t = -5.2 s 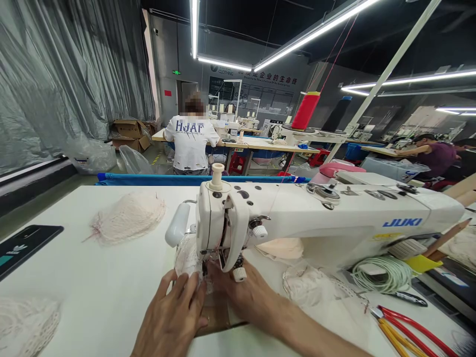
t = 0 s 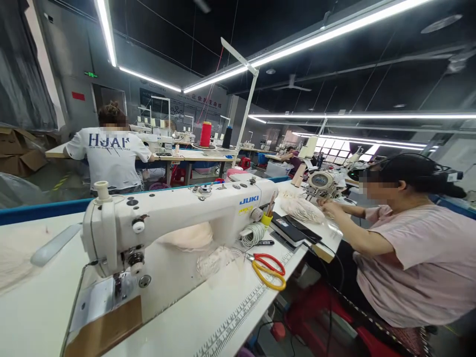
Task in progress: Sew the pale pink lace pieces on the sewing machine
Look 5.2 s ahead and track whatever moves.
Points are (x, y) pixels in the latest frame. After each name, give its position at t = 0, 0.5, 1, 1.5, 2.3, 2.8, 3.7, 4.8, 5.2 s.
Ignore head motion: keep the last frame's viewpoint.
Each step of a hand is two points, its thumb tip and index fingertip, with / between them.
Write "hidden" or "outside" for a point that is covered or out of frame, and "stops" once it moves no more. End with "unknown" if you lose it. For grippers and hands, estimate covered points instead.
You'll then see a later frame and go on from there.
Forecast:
sheer pale mesh lining pieces: (219, 265) (213, 266) outside hidden hidden hidden hidden hidden hidden

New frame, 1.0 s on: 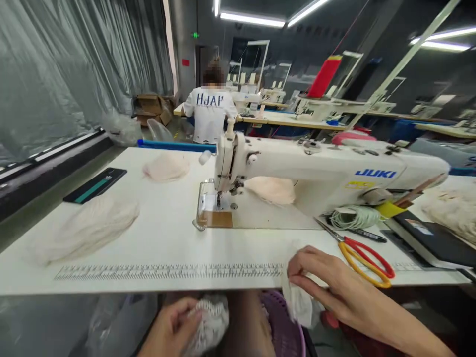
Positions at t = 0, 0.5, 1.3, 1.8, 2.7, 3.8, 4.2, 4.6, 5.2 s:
pale pink lace piece: (208, 322) outside outside outside outside outside outside outside outside
sheer pale mesh lining pieces: (299, 297) outside outside outside outside outside outside outside outside
left hand: (208, 312)/(207, 320) (206, 334)/(214, 321) (201, 354)/outside (197, 351)/outside outside outside outside outside outside
right hand: (300, 281)/(294, 283) (209, 328)/(211, 337) outside/(201, 346) (199, 356)/(198, 344) outside outside outside outside outside

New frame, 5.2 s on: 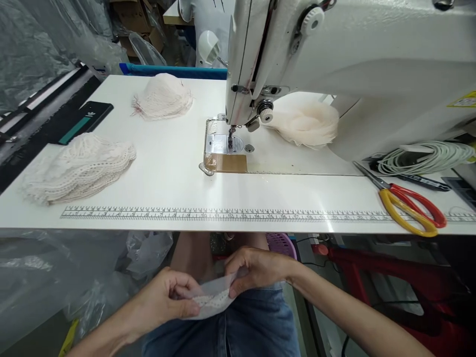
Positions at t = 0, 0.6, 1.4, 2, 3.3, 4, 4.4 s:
pale pink lace piece: (210, 300) (211, 295) (208, 296) (206, 297) (206, 297) (200, 300) (176, 302)
sheer pale mesh lining pieces: (211, 296) (216, 291) (211, 293) (211, 295) (204, 298) (201, 299) (218, 287)
left hand: (206, 306)/(205, 306) (205, 304)/(206, 298) (202, 304)/(204, 297) (205, 307)/(210, 292) (206, 286)/(202, 297) (205, 276)/(190, 292) (198, 270)/(188, 284)
right hand: (230, 303)/(225, 296) (231, 296)/(225, 290) (224, 305)/(221, 296) (222, 306)/(222, 295) (226, 310)/(222, 296) (223, 279)/(222, 291) (242, 261)/(242, 277)

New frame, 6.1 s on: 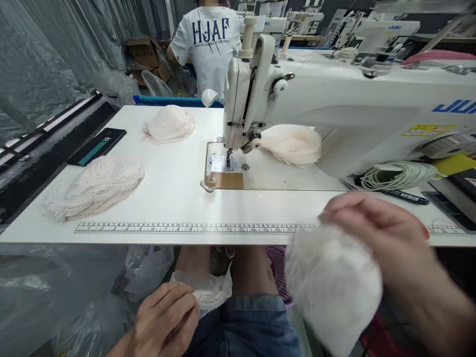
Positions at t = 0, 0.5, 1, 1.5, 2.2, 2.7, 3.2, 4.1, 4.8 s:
pale pink lace piece: (204, 291) (215, 299) (230, 299) (235, 280) (229, 284) (235, 283) (236, 285) (216, 313) (211, 314)
left hand: (191, 311)/(200, 311) (205, 308)/(212, 316) (208, 285)/(221, 282) (224, 281)/(234, 283) (222, 303)/(232, 292) (229, 301)/(237, 293) (221, 288)/(235, 293) (219, 324)/(211, 309) (212, 330)/(206, 319)

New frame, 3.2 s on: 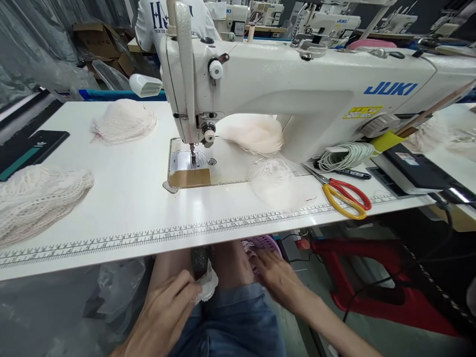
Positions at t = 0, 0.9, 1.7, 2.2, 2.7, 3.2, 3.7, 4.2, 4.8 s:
pale pink lace piece: (206, 285) (184, 320) (178, 323) (181, 326) (198, 236) (210, 184) (207, 166) (204, 158) (200, 158)
left hand: (189, 292)/(205, 294) (185, 332)/(183, 315) (179, 340)/(176, 328) (190, 330)/(179, 333) (171, 236)/(170, 231) (194, 173)/(196, 186) (186, 161)/(196, 164) (180, 158)/(195, 157) (185, 163)/(195, 168)
right hand: (250, 272)/(242, 257) (199, 338)/(196, 320) (190, 336)/(192, 322) (190, 346)/(190, 327) (227, 230)/(225, 231) (206, 175)/(208, 177) (208, 160)/(204, 161) unknown

